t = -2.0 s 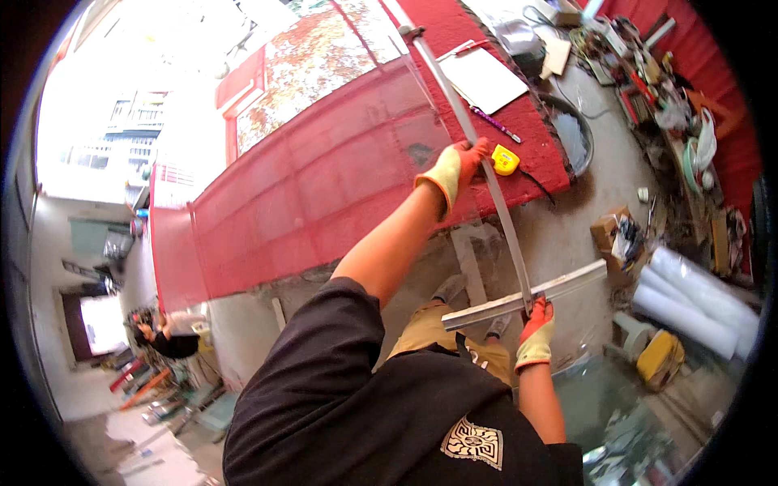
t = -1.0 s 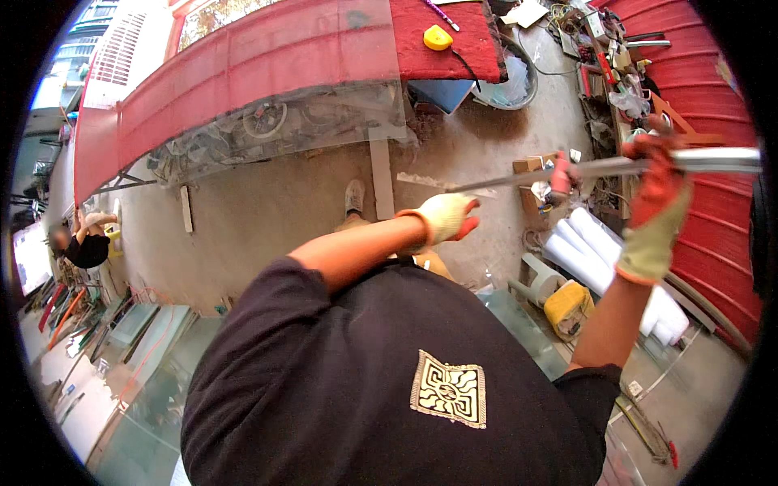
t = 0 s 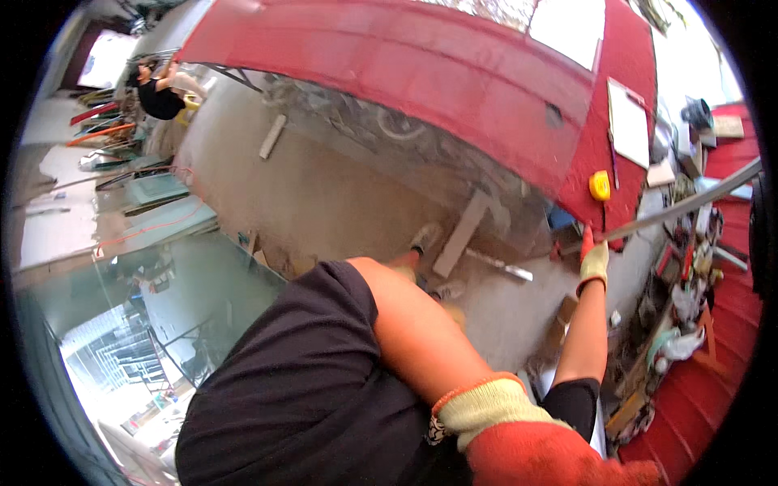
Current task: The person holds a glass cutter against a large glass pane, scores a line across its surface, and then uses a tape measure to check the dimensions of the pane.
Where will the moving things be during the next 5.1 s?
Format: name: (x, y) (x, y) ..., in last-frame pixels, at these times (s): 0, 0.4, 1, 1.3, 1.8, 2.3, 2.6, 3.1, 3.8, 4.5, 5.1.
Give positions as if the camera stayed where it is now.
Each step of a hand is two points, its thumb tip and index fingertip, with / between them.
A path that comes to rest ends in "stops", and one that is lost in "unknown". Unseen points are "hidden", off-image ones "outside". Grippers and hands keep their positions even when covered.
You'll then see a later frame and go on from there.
large glass pane: (419, 73) (419, 73) (419, 73) (419, 73) (419, 73) (419, 73) (419, 73) (419, 73) (335, 25) (320, 47) (302, 45)
right hand: (587, 230)/(593, 233) (575, 253)/(583, 254) (504, 338)/(507, 342) (482, 324)/(487, 329) (356, 243)/(361, 233) (239, 214)/(246, 207) (235, 180)/(243, 176) (307, 144)/(303, 157) (347, 146)/(350, 139) (333, 136)/(346, 131) (327, 196)/(335, 188)

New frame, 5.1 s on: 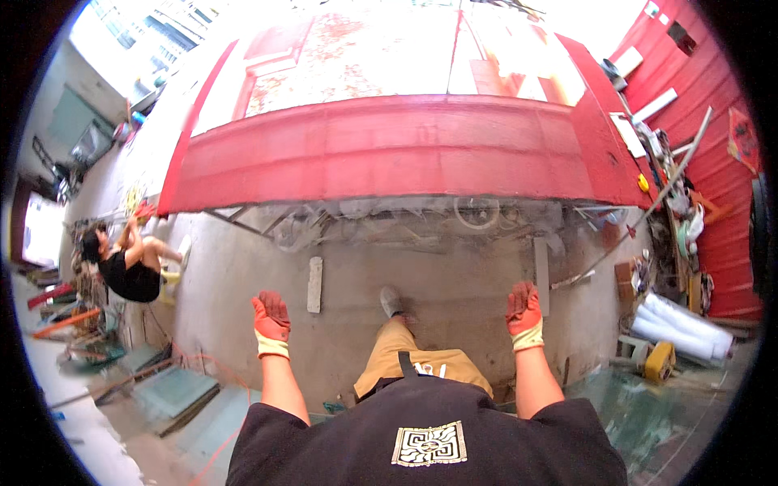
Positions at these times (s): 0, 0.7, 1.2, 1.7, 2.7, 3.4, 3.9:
large glass pane: (383, 158) (374, 188) (362, 189) (409, 191) (392, 190) (380, 193) (383, 184)
left hand: (251, 301)/(264, 291) (261, 347)/(272, 335) (264, 363)/(275, 351) (251, 359)/(261, 352) (245, 359)/(254, 353) (249, 365)/(258, 357) (261, 365)/(273, 363)
right hand: (537, 292)/(529, 284) (544, 328)/(538, 318) (545, 343)/(538, 332) (528, 359)/(520, 353) (521, 367)/(513, 358) (529, 366)/(519, 363) (520, 363)/(513, 362)

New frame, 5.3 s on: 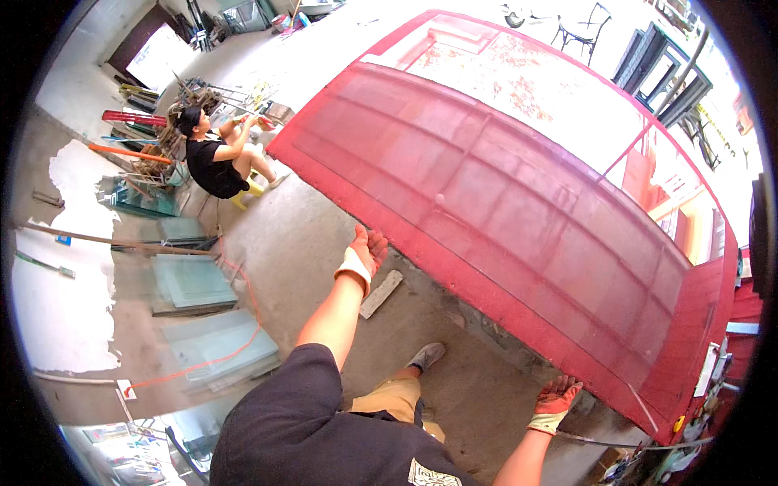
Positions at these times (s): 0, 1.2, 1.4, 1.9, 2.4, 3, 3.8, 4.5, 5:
large glass pane: (498, 182) (540, 190) stops
large wooden set square: outside outside outside outside outside outside outside (565, 463) (547, 466)
left hand: (358, 226)/(373, 233) (487, 373)/(479, 372) (530, 384)/(521, 381) (583, 425)/(574, 419) (509, 450)/(506, 442) (506, 478)/(504, 466) (369, 414)/(367, 414) (414, 444)/(411, 439) (476, 458)/(485, 432)
right hand: (581, 385)/(574, 374) outside outside outside outside outside outside (655, 478)/(655, 475) unknown

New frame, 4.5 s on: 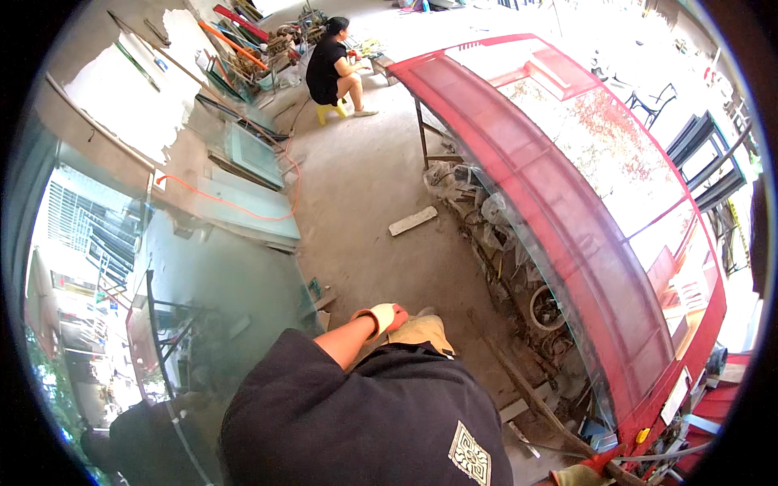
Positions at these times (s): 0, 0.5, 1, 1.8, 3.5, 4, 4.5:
large wooden set square: (535, 401) (528, 368) (599, 309) (602, 214) (609, 192) stops
left hand: (405, 316)/(402, 316) (466, 326)/(481, 302) (474, 250)/(477, 266) (519, 207)/(512, 202) (623, 56)/(655, 76) unknown
right hand: (629, 449)/(626, 454) (685, 424)/(675, 423) (654, 334)/(645, 332) (535, 320)/(518, 322) (504, 366)/(491, 363) (467, 400)/(457, 396) (482, 405)/(468, 403)

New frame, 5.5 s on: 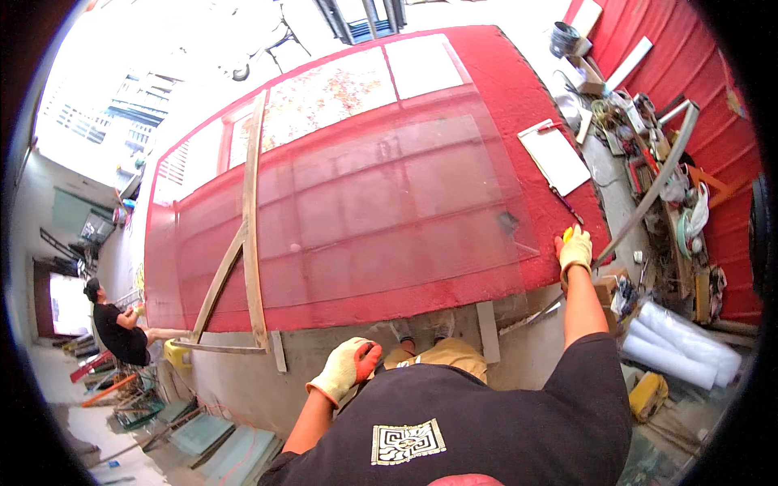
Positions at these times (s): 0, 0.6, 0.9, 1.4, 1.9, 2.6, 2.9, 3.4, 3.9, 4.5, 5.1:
yellow tape measure: (569, 234) (424, 322) (428, 344) (469, 332) (588, 390) (565, 336) (563, 293) (531, 236) (517, 220) (534, 280) (532, 276)
left hand: (380, 350)/(377, 347) (413, 328)/(417, 318) (419, 335)/(418, 331) (451, 303)/(443, 308) (270, 166)/(278, 165) unknown
right hand: (559, 241)/(578, 226) (420, 338)/(435, 283) (416, 365)/(425, 303) (457, 319)/(444, 315) (574, 387)/(570, 393) (564, 322)/(555, 328) (560, 269)/(556, 276) (528, 213)/(523, 223) (517, 200)/(511, 212) (530, 261)/(524, 276) (528, 259)/(523, 275)

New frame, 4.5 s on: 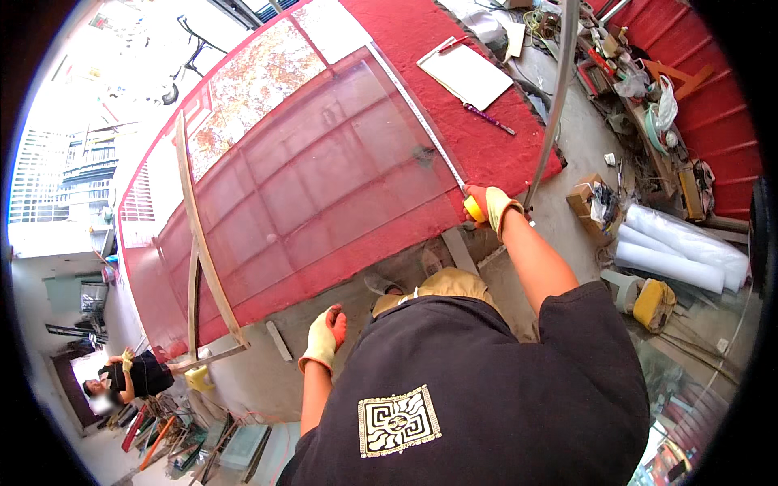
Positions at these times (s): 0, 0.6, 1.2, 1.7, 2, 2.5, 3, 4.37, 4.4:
left hand: (342, 318)/(339, 310) (342, 314)/(339, 306) (338, 311)/(339, 306) (335, 307)/(338, 306) stops

